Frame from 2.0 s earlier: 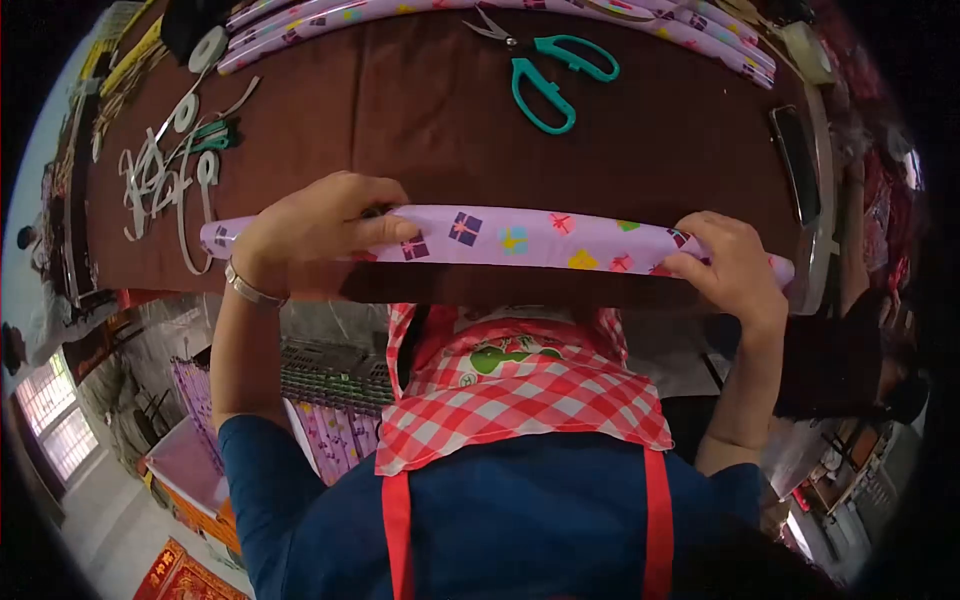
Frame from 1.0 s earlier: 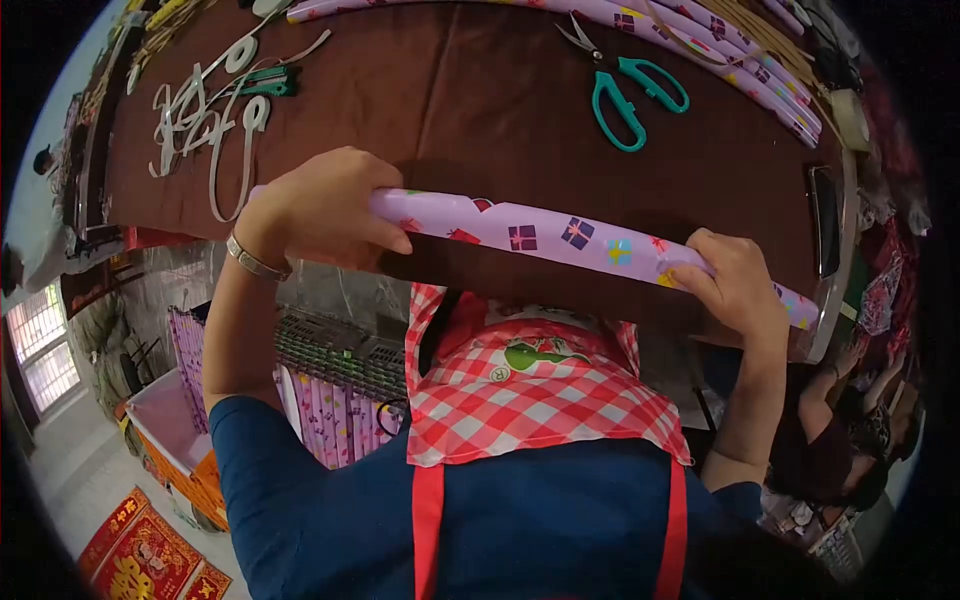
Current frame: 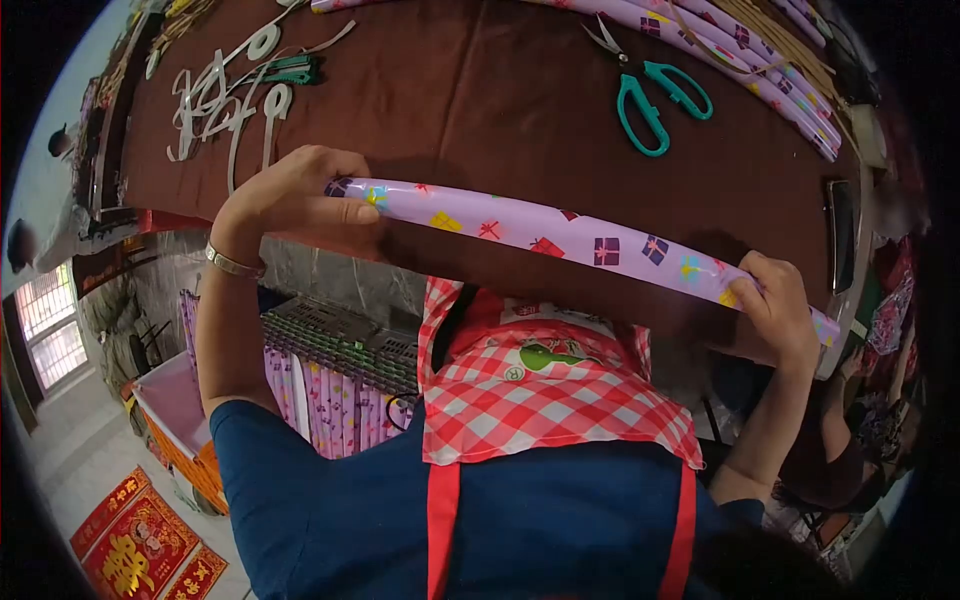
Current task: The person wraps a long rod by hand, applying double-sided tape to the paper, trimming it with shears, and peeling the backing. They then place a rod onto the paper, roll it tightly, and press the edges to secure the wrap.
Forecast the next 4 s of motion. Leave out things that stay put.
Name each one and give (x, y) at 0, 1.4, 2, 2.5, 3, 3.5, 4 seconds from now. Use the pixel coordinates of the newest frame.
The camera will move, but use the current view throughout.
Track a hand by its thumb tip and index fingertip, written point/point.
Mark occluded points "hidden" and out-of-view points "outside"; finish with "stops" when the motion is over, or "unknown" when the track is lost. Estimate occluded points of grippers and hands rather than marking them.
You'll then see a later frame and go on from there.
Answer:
rod wrapped in purple gift-print paper: (570, 238) (583, 235) (612, 233) (643, 236) (657, 247) (641, 237) (652, 242)
left hand: (374, 228)/(362, 192) (387, 210)/(396, 183) (390, 224)/(383, 190) (485, 215)/(492, 188) (466, 220)/(477, 191) (602, 257)/(643, 209) (696, 271)/(715, 264)
right hand: (729, 279)/(746, 284) (739, 274)/(756, 288) (682, 248)/(706, 256) (665, 246)/(701, 246) (747, 272)/(766, 285) (696, 287)/(716, 250) (719, 290)/(736, 268)

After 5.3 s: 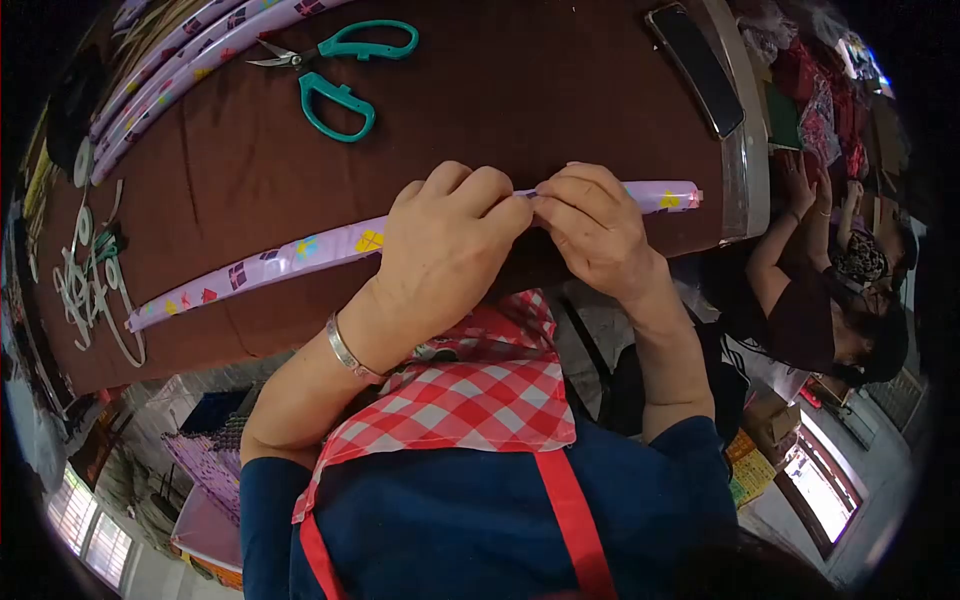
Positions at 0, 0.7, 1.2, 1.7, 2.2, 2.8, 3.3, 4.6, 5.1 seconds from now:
rod wrapped in purple gift-print paper: (420, 226) (427, 225) (413, 220) (401, 220) (413, 221) (431, 222) (425, 225) (382, 234) (378, 235)
left hand: (501, 229)/(510, 214) (490, 250)/(517, 215) (481, 237)/(508, 189) (472, 231)/(502, 186) (498, 235)/(549, 198) (528, 235)/(559, 196) (519, 227)/(557, 196) (400, 252)/(412, 217) (443, 254)/(481, 225)
right hand: (543, 218)/(540, 201) (536, 239)/(536, 207) (554, 244)/(544, 210) (545, 254)/(526, 211) (586, 218)/(583, 179) (586, 185)/(598, 149) (658, 202)/(662, 177) (526, 212)/(532, 168) (526, 213)/(529, 169)

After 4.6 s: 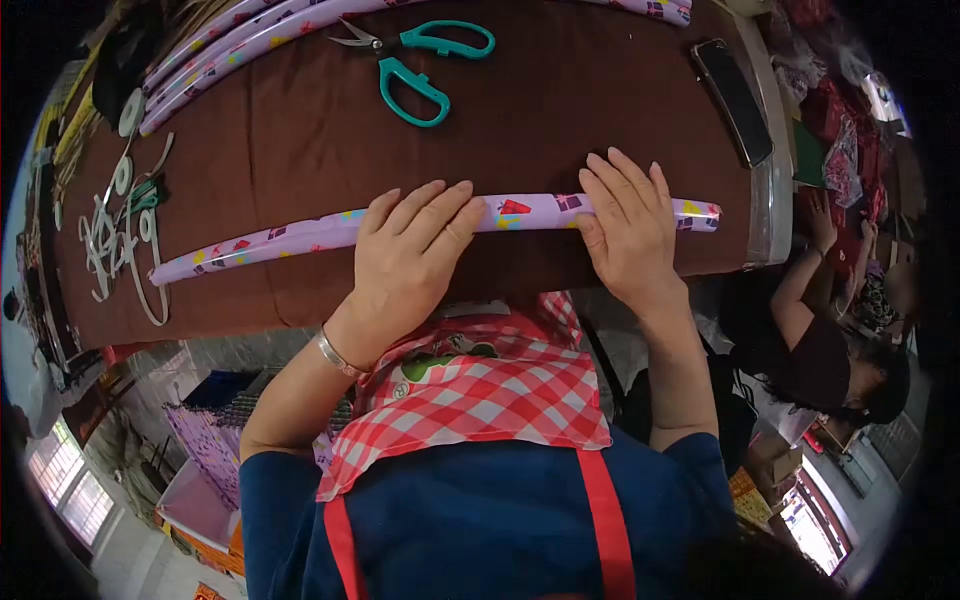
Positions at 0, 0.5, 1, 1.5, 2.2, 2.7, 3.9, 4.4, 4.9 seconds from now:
rod wrapped in purple gift-print paper: (442, 217) (438, 218) (439, 218) (429, 218) (401, 223) (391, 223) (374, 224) stops
left hand: (457, 237)/(476, 204) (499, 243)/(539, 219) (467, 247)/(498, 220) (447, 241)/(470, 209) (398, 254)/(409, 226) (381, 247)/(383, 223) (369, 249)/(381, 230) (366, 260)/(377, 239) (326, 261)/(315, 235)
right hand: (578, 215)/(586, 175) (577, 216)/(583, 176) (573, 218)/(582, 178) (521, 238)/(506, 193) (472, 243)/(454, 207) (468, 241)/(449, 204) (420, 240)/(396, 208) (411, 244)/(393, 208) (411, 243)/(395, 207)

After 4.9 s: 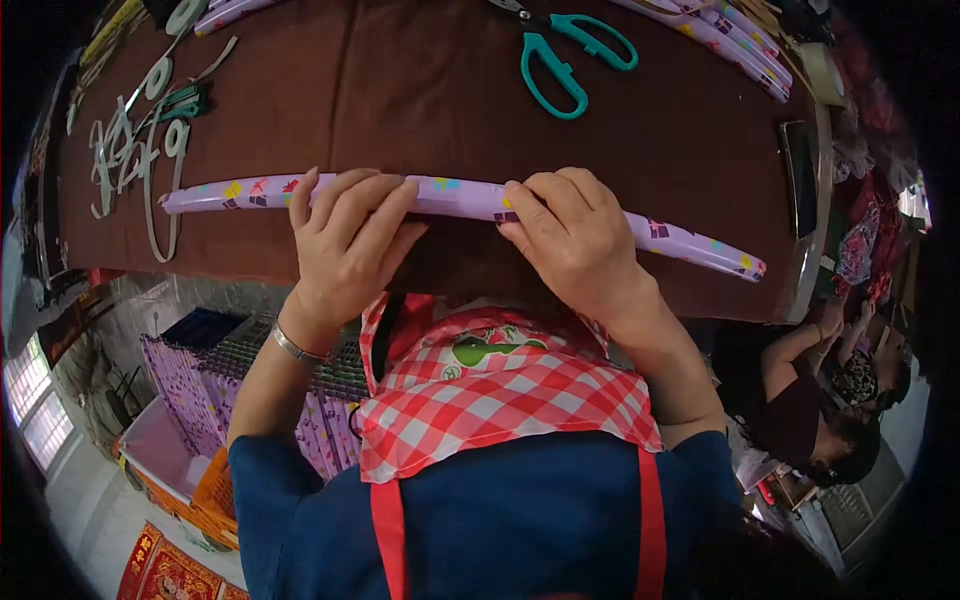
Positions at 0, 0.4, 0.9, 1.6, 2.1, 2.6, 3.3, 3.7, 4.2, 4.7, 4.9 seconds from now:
rod wrapped in purple gift-print paper: (474, 199) (460, 198) (447, 196) (440, 196) (436, 202) (450, 204) (442, 201) (423, 199) stops
left hand: (408, 226)/(411, 195) (412, 222)/(427, 202) (399, 222)/(415, 206) (297, 206)/(286, 173) (386, 209)/(368, 168) (426, 203)/(429, 187) (417, 218)/(432, 199) (412, 229)/(433, 208) (371, 232)/(341, 179) (347, 218)/(348, 202) (346, 214)/(345, 202)
right hand: (510, 232)/(512, 192) (513, 233)/(511, 191) (515, 227)/(509, 188) (517, 227)/(513, 192) (520, 231)/(514, 197) (525, 231)/(515, 197) (496, 228)/(478, 194) (487, 229)/(470, 194) (489, 227)/(468, 193) (494, 223)/(472, 188) (494, 222)/(472, 186)

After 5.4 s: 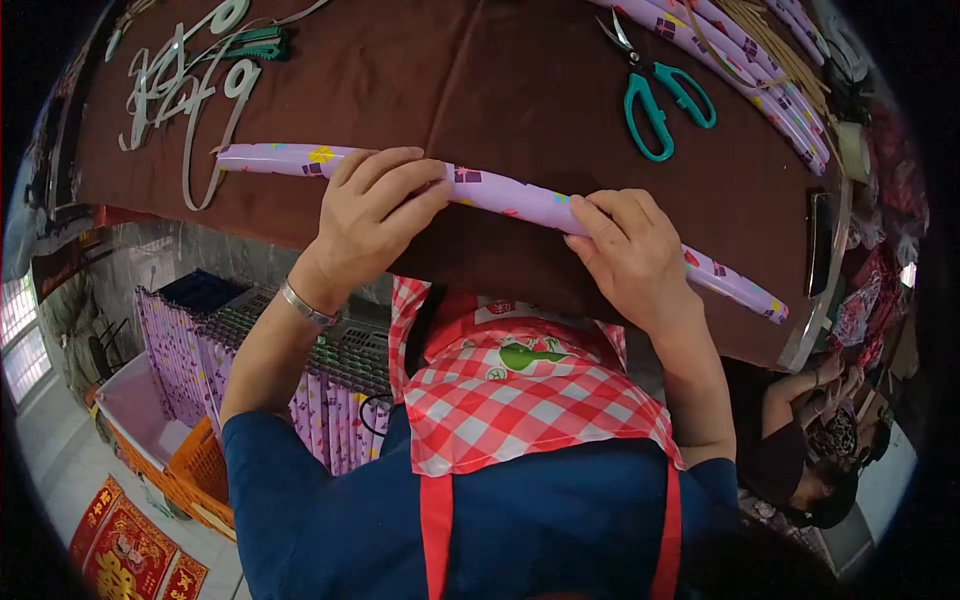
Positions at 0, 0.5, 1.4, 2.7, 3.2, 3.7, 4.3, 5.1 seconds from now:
rod wrapped in purple gift-print paper: (521, 199) (476, 182) (486, 186) (488, 189) (492, 201) (501, 201) (507, 204) (508, 206)
left hand: (429, 204)/(438, 190) (443, 207)/(449, 192) (476, 221)/(469, 173) (507, 223)/(501, 196) (489, 228)/(490, 209) (393, 207)/(381, 170) (393, 212)/(402, 194) (398, 213)/(407, 193)
right hand: (579, 240)/(576, 203) (584, 233)/(579, 198) (581, 235)/(578, 199) (556, 231)/(545, 192) (553, 233)/(544, 195) stops

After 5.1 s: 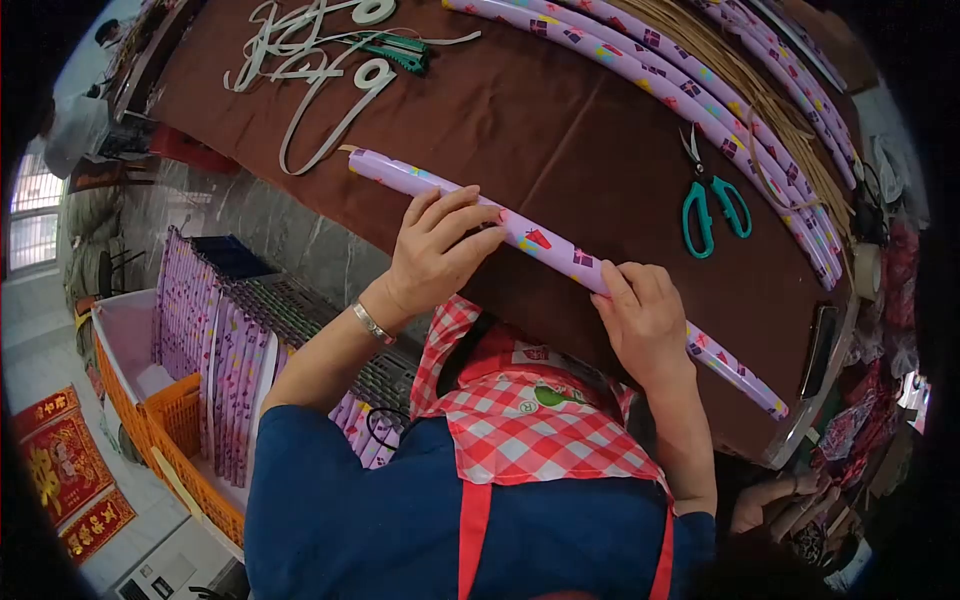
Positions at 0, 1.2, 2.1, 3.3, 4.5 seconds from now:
left hand: (485, 245)/(501, 231) (408, 182)/(401, 145) (399, 178)/(382, 148) (439, 237)/(437, 192) (439, 223)/(426, 193)

